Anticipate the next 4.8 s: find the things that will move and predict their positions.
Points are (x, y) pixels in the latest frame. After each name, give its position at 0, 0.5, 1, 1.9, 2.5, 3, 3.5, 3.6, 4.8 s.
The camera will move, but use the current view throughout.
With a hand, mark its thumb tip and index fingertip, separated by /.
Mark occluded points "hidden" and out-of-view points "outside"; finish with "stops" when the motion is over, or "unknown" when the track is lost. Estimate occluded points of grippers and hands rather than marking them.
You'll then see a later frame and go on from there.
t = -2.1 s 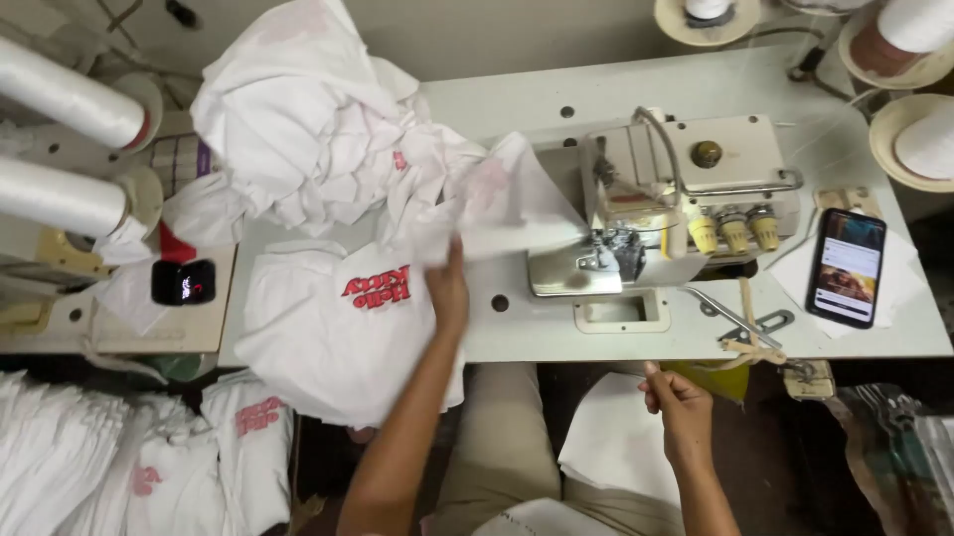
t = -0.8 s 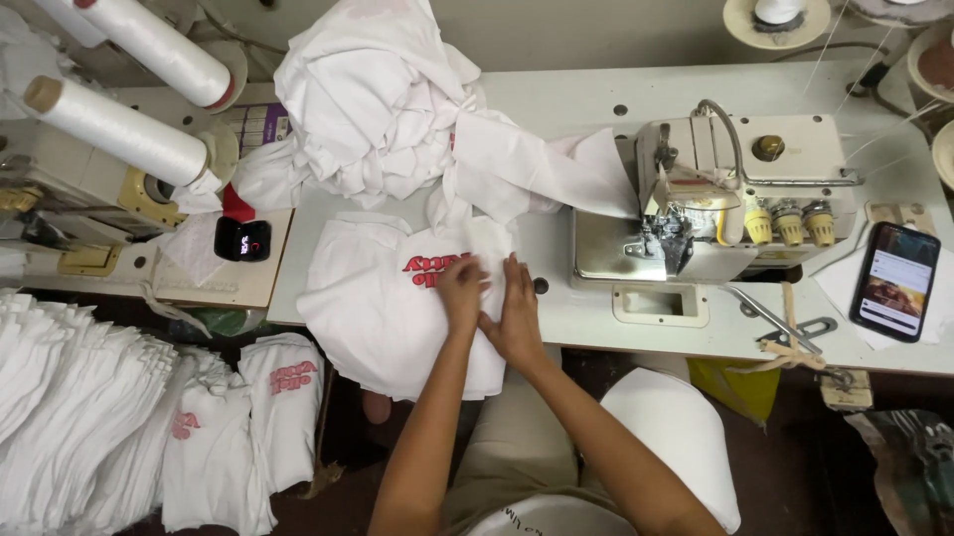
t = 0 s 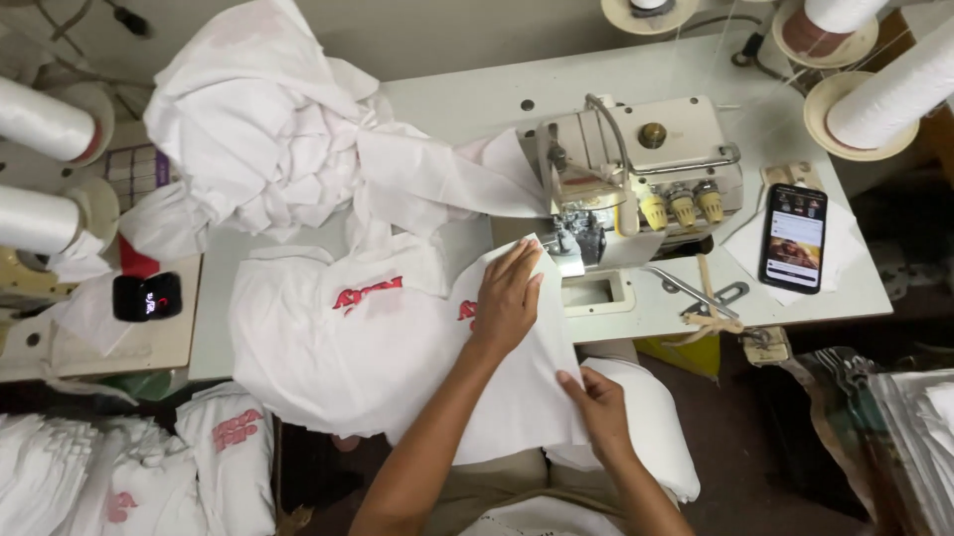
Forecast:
white Hello Kitty printed panel: (492, 365) (474, 337) stops
plain white fabric panel: (648, 424) (648, 424) (625, 412) (633, 423) (644, 428) (652, 425) (645, 464) (639, 461) (514, 420)
left hand: (538, 274)/(540, 249) (570, 374)/(560, 384) (549, 437)/(560, 442) (595, 403)/(605, 400) (575, 393)/(595, 386) (609, 398)/(623, 401) (582, 439)/(579, 437) (587, 445)/(589, 431) (535, 262)/(523, 257)
right hand: (560, 374)/(568, 393) (621, 380)/(621, 379) (624, 433)/(620, 431) (595, 451)/(613, 419) (678, 427)/(667, 432) (682, 429)/(677, 430) (680, 475)/(673, 474) (672, 465)/(665, 468) (585, 395)/(575, 389)

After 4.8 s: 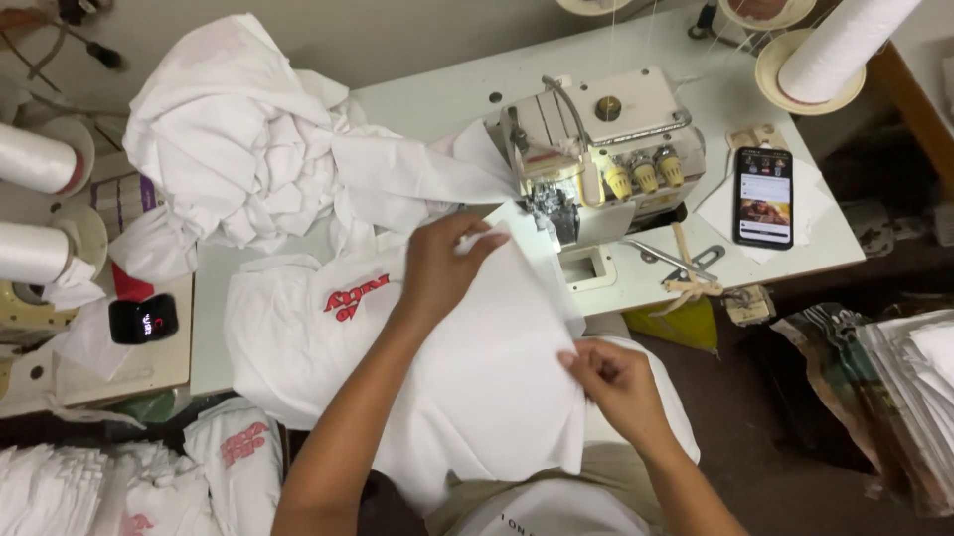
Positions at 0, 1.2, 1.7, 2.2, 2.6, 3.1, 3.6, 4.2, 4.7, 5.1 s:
white Hello Kitty printed panel: (529, 253) (448, 405) (469, 382) (481, 389) (509, 388) (487, 364) (496, 321) (507, 290) (530, 291) (511, 278)
plain white fabric panel: (484, 372) (472, 390) (477, 362) (482, 381) (514, 372) (495, 363) (503, 313) (521, 283) (540, 284) (518, 271)
left hand: (503, 235)/(493, 233) (368, 324)/(390, 323) (371, 329)/(369, 326) (325, 397)/(363, 388) (399, 318)/(400, 313) (373, 333)/(386, 332) (498, 215)/(511, 215) (528, 247)/(528, 236) (551, 245)/(546, 222) (515, 211)/(516, 198)
right hand: (564, 357)/(556, 355) (589, 419)/(581, 407) (604, 388)/(600, 381) (625, 418)/(617, 414) (646, 380)/(657, 378) (628, 405)/(619, 386) (582, 342)/(582, 321) (551, 287)/(551, 284) (577, 276)/(577, 272) (557, 283)/(562, 278)

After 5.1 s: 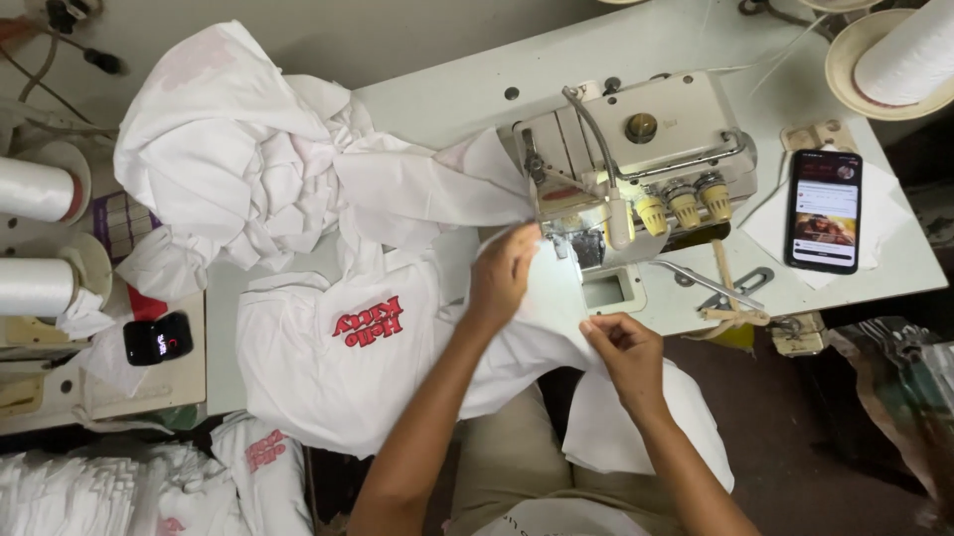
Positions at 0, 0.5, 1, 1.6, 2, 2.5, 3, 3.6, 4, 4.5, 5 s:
white Hello Kitty printed panel: (529, 320) (501, 292) (474, 253) (488, 237) (445, 222) (420, 205) stops
plain white fabric panel: (537, 313) (509, 297) (474, 261) (496, 241) (454, 231) (427, 210) stops
white Hello Kitty printed panel: (343, 357) (343, 357) (343, 357) (343, 357) (343, 357) (341, 373) (344, 389) (511, 365) (490, 360) stops
plain white fabric panel: (626, 424) (626, 424) (626, 424) (626, 424) (626, 424) (626, 424) (626, 424) (626, 424) (626, 424) (637, 429) (656, 429)
left hand: (534, 245)/(535, 229) (420, 298)/(399, 259) (543, 247)/(518, 210) (462, 210)/(426, 194) (403, 237)/(401, 276) (397, 300)/(395, 278) (337, 307)/(349, 310) (535, 241)/(526, 240) (577, 413)/(572, 416) (574, 459)/(569, 452) (590, 386)/(594, 382)
right hand: (580, 325)/(586, 318) (575, 338)/(577, 337) (577, 320)/(576, 329) (587, 303)/(585, 320) (614, 371)/(601, 380) (515, 393)/(510, 394) (367, 412)/(364, 393) (586, 364)/(588, 365) (674, 406)/(673, 401) (651, 464)/(643, 450) (736, 453)/(731, 436)

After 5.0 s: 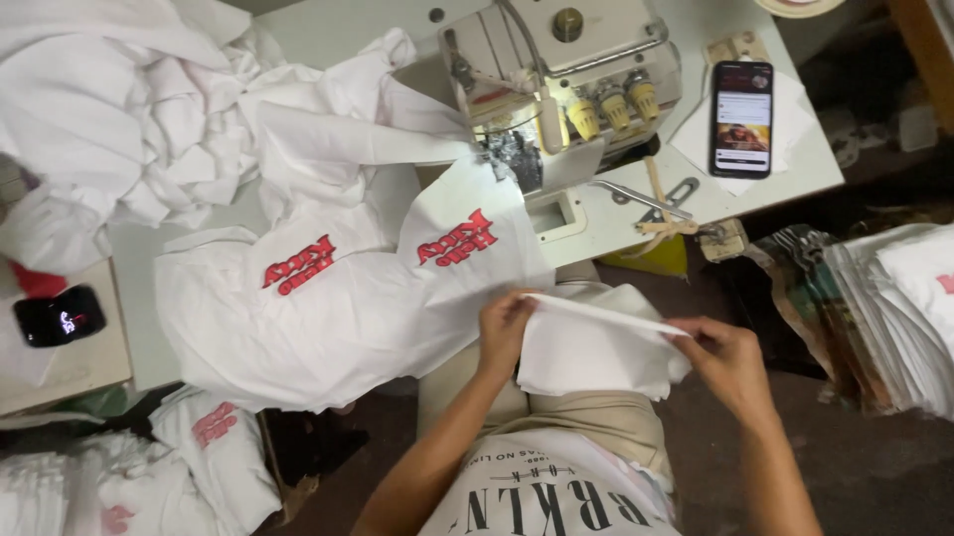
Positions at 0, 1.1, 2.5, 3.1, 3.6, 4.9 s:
white Hello Kitty printed panel: (435, 283) (439, 288) (472, 242) (483, 236) (437, 228) (400, 152)
plain white fabric panel: (599, 331) (444, 286) (477, 234) (492, 226) (445, 233) (408, 159)
left hand: (536, 298)/(539, 294) (435, 199)/(439, 200) (473, 178)/(472, 177) (470, 171)/(470, 149) (377, 237)/(351, 204) (364, 179)/(334, 170)
right hand: (670, 340)/(665, 325) (535, 305)/(530, 295) (517, 242)/(529, 220) (532, 246)/(537, 239) (511, 229)/(516, 226) (608, 254)/(609, 275)

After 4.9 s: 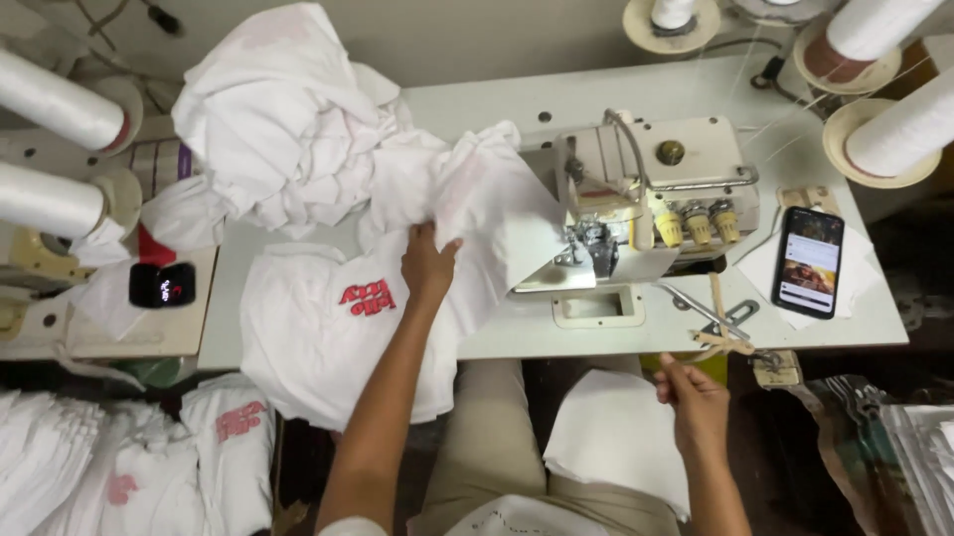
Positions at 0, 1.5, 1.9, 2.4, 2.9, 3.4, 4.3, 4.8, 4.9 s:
white Hello Kitty printed panel: (489, 223) (450, 179) stops
plain white fabric panel: (496, 231) (461, 186) stops
white Hello Kitty printed panel: (335, 331) (344, 343) (343, 342) (385, 356) (506, 362) (481, 351) stops
left hand: (456, 239)/(432, 225) (371, 273)/(378, 278) (393, 276)/(393, 272) (452, 253)/(456, 253) (557, 278)/(561, 253) (565, 448)/(566, 448) (589, 426)/(592, 421) (617, 428)/(619, 427) (563, 462)/(570, 462)
right hand: (665, 359)/(663, 378) (410, 355)/(422, 317) (403, 340)/(422, 294) (450, 384)/(458, 366) (583, 374)/(591, 390) (759, 353)/(739, 338) (606, 476)/(614, 455) (614, 484)/(624, 456) (617, 484)/(623, 459)

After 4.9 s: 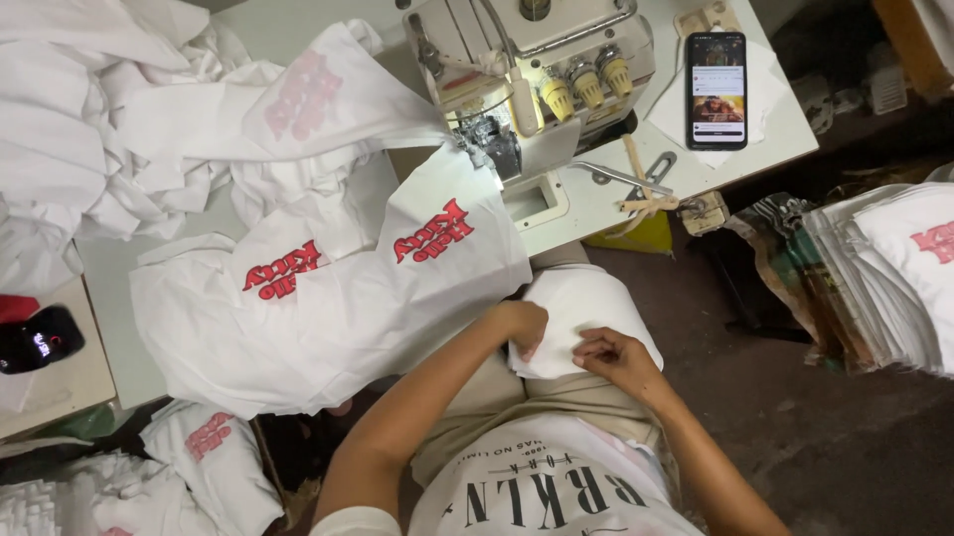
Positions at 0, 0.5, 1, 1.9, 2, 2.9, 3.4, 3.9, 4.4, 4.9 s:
white Hello Kitty printed panel: (413, 280) (413, 280) (413, 280) (404, 331) (399, 330) (420, 319) (447, 238) (452, 238) (456, 236) (418, 232)
plain white fabric panel: (578, 323) (586, 313) (437, 310) (402, 337) (398, 335) (395, 339) (451, 230) (465, 229) (462, 222) (423, 232)
left hand: (526, 358)/(533, 356) (509, 272)/(509, 266) (435, 140)/(434, 148) (249, 321)/(302, 316) (260, 270)/(276, 275) (124, 321)/(146, 309) (447, 159)/(441, 157) (462, 198)/(458, 174) (440, 154)/(440, 135) (330, 258)/(311, 230)
right hand: (576, 362)/(577, 338) (655, 321)/(651, 307) (522, 295)/(512, 293) (540, 348)/(537, 341) (536, 347)/(535, 340) (535, 393)/(550, 368) (495, 241)/(511, 209) (499, 231)/(497, 229) (510, 232)/(509, 230) (483, 196)/(484, 204)

